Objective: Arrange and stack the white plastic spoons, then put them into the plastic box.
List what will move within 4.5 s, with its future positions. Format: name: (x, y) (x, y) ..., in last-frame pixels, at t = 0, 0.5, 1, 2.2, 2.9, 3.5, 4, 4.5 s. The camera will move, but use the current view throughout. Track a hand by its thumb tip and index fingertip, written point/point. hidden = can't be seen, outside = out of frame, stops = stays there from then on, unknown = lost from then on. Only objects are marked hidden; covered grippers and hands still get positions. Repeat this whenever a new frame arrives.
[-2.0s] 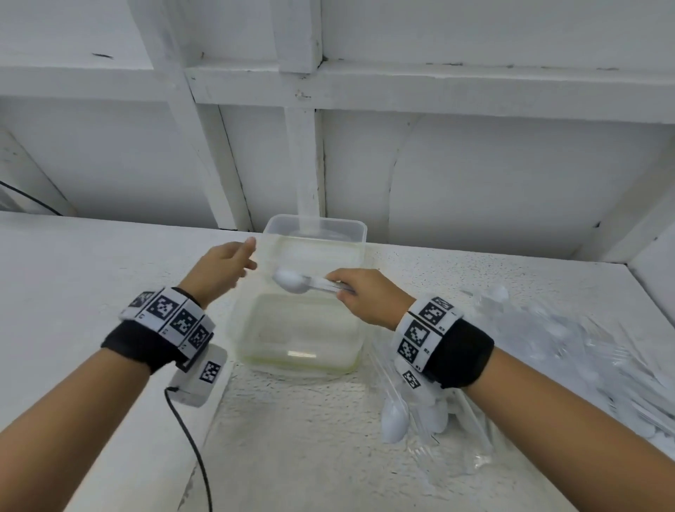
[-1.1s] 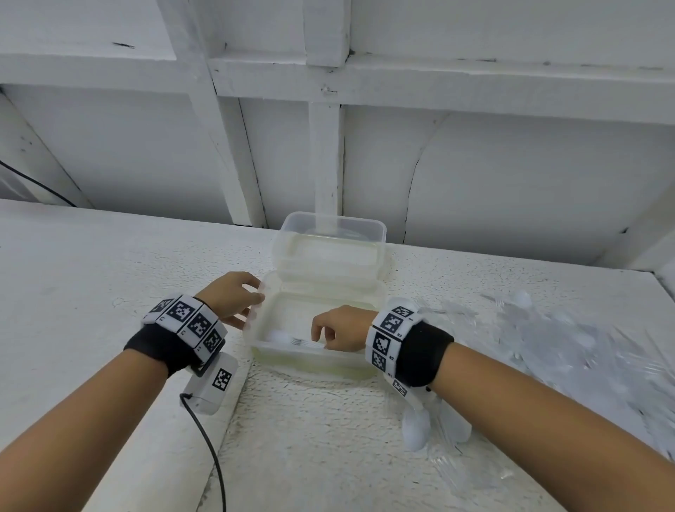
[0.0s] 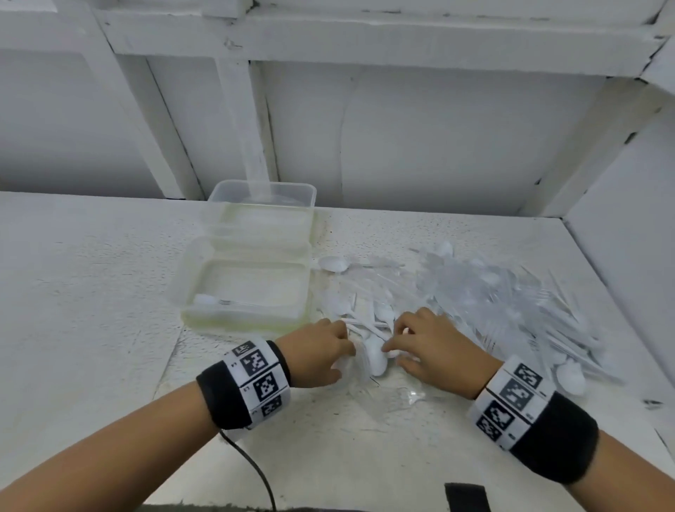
stack of white plastic spoons: hidden hidden hidden (331, 356) (342, 349) (319, 308) (301, 277) (332, 272)
left hand: (345, 367)/(359, 346) (337, 378)/(345, 353) (326, 357)/(328, 353) (326, 371)/(330, 346) (346, 373)/(337, 335) (300, 285)/(300, 287) (310, 236)/(312, 242) (344, 279)/(341, 272)
right hand: (399, 373)/(387, 359) (385, 366)/(377, 354) (378, 370)/(365, 355) (406, 265)/(395, 267) (391, 302)/(380, 295) (379, 324)/(391, 308) (386, 337)/(401, 339) (409, 297)/(409, 309)

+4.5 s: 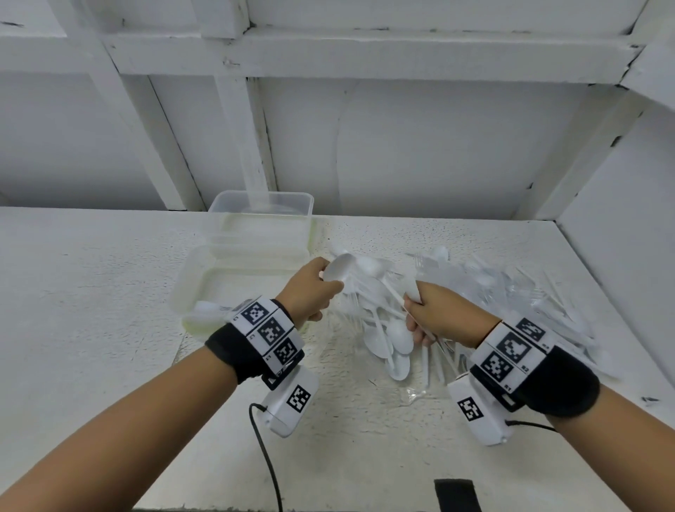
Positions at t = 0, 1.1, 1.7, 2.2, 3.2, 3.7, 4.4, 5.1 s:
stack of white plastic spoons: (329, 277) (323, 299) (305, 283) (329, 276) (351, 249) (319, 260) (335, 261) (297, 257)
left hand: (340, 283)/(338, 276) (334, 318)/(328, 318) (317, 297)/(323, 298) (350, 290)/(336, 291) (367, 246)/(368, 259) (344, 247)/(351, 250) (350, 262)/(360, 267) (326, 237)/(319, 258)
right hand: (405, 299)/(404, 311) (376, 301)/(394, 305) (387, 301)/(403, 308) (403, 295)/(412, 307) (424, 256)/(413, 270) (364, 247)/(375, 267) (364, 217)/(366, 228) (382, 221)/(391, 242)

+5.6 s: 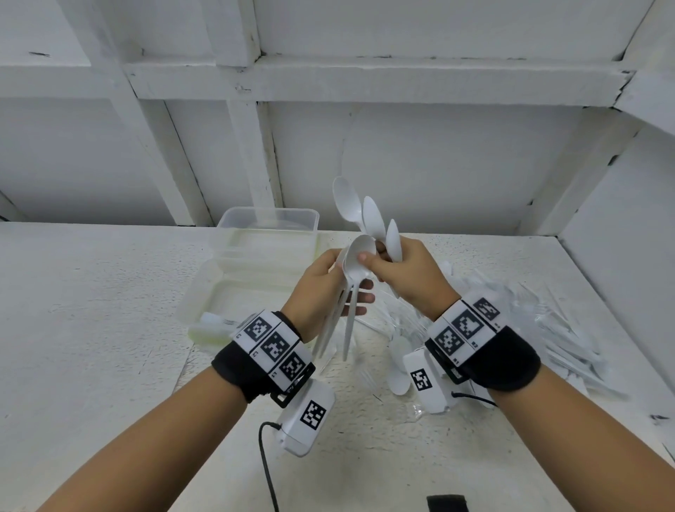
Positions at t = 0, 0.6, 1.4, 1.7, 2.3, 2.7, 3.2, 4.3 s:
stack of white plastic spoons: (346, 292) (341, 295) (338, 285) (354, 290) (343, 294) (339, 290) (315, 269) (264, 251)
left hand: (351, 259)/(361, 261) (342, 243)/(362, 255) (324, 230)/(332, 242) (345, 240)/(371, 255) (339, 241)/(342, 251) (345, 233)/(354, 251) (307, 223)/(318, 234) (215, 229)/(223, 237)
right hand: (361, 251)/(371, 265) (371, 248)/(377, 236) (376, 262)/(375, 258) (360, 259)/(361, 268) (362, 246)/(365, 247) (356, 240)/(353, 249) (324, 270)/(322, 259) (289, 255)/(285, 247)

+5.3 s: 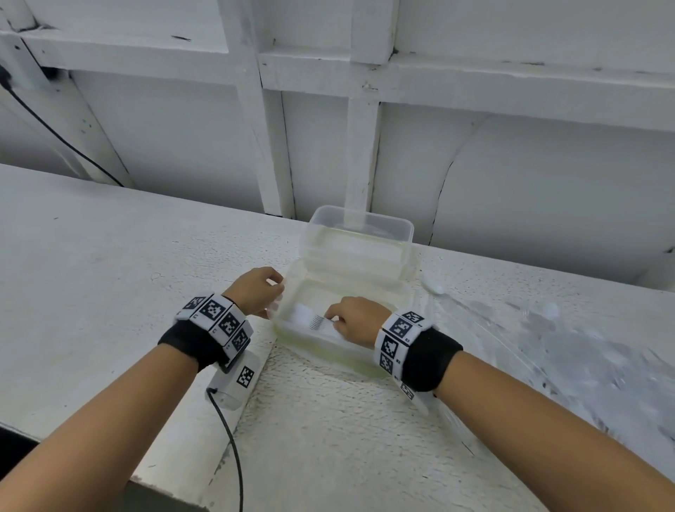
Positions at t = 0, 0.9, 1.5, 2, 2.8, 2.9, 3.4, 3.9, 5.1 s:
stack of white plastic spoons: (321, 322) (433, 358) stops
stack of white plastic spoons: hidden hidden hidden (463, 325) (435, 349) (437, 354) (444, 354) (448, 319) (443, 285)
left hand: (281, 283)/(283, 284) (516, 389)/(509, 382) (520, 425)/(502, 422) (433, 283)/(444, 296) (449, 358)/(439, 356) (444, 365)/(434, 359) (421, 355)/(422, 360) (449, 310)/(431, 309) (466, 287)/(465, 286)
right hand: (335, 318)/(325, 316) (547, 394)/(528, 364) (558, 422)/(537, 406) (502, 382)/(494, 358) (534, 342)/(539, 352) (564, 322)/(557, 330) (571, 332)/(568, 310) (510, 388)/(504, 378) (608, 264)/(592, 271)

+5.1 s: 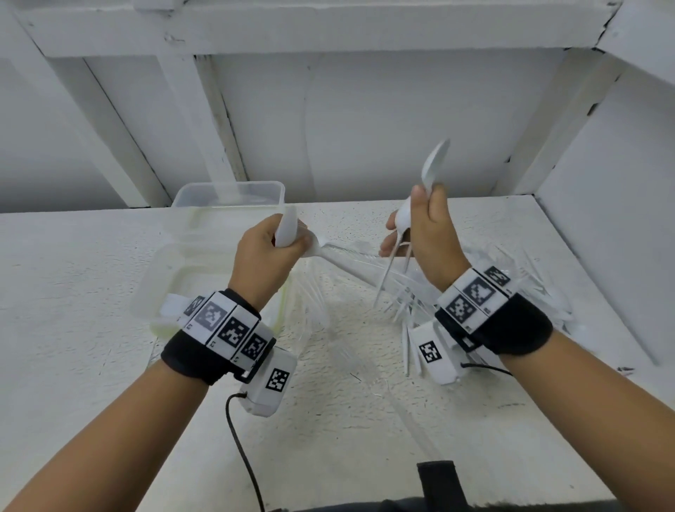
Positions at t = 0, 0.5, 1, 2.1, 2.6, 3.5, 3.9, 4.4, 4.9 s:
stack of white plastic spoons: (287, 238) (236, 248) (254, 249) (413, 334) (408, 324) (282, 287) (265, 297) (271, 284) (312, 305)
left hand: (309, 234)/(308, 233) (262, 228)/(257, 227) (272, 220)/(262, 213) (410, 347)/(401, 343) (412, 344)/(395, 340) (307, 291)/(303, 304) (282, 244)/(291, 253) (279, 241)/(285, 269) (298, 236)/(345, 257)
right hand: (417, 182)/(406, 192) (310, 218)/(320, 221) (323, 241)/(334, 236) (447, 291)/(441, 297) (431, 288)/(423, 298) (380, 260)/(380, 262) (398, 225)/(400, 245) (364, 244)/(369, 254) (308, 252)/(321, 247)

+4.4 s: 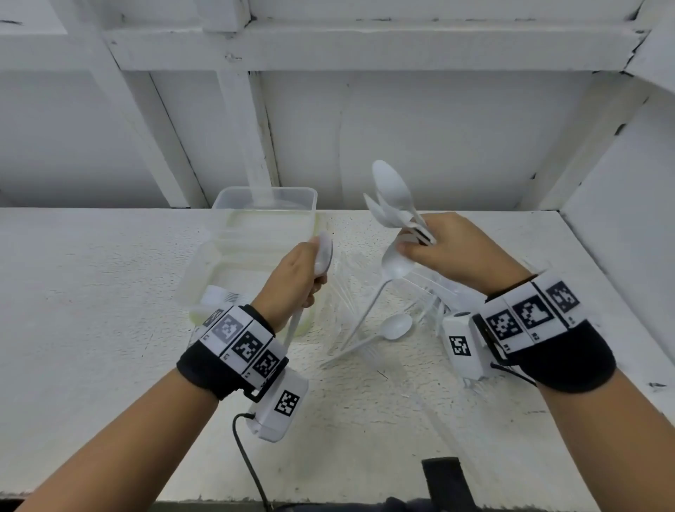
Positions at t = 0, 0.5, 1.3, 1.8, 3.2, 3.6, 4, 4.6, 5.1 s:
stack of white plastic spoons: (311, 277) (350, 299) (347, 292) (343, 295) (269, 249) (227, 233) (228, 280) (244, 291) (244, 291)
left hand: (321, 237)/(325, 263) (340, 232)/(383, 253) (330, 226)/(358, 236) (320, 227)/(336, 235) (263, 211)/(271, 225) (179, 237)/(184, 240) (189, 270)/(191, 276) (189, 270)/(191, 276) (242, 229)/(250, 223)
right hand: (401, 242)/(405, 253) (349, 247)/(361, 243) (350, 265)/(340, 274) (369, 241)/(371, 230) (302, 256)/(290, 235) (269, 239)/(251, 230) (258, 284)/(246, 279) (253, 282)/(248, 277) (325, 260)/(312, 243)

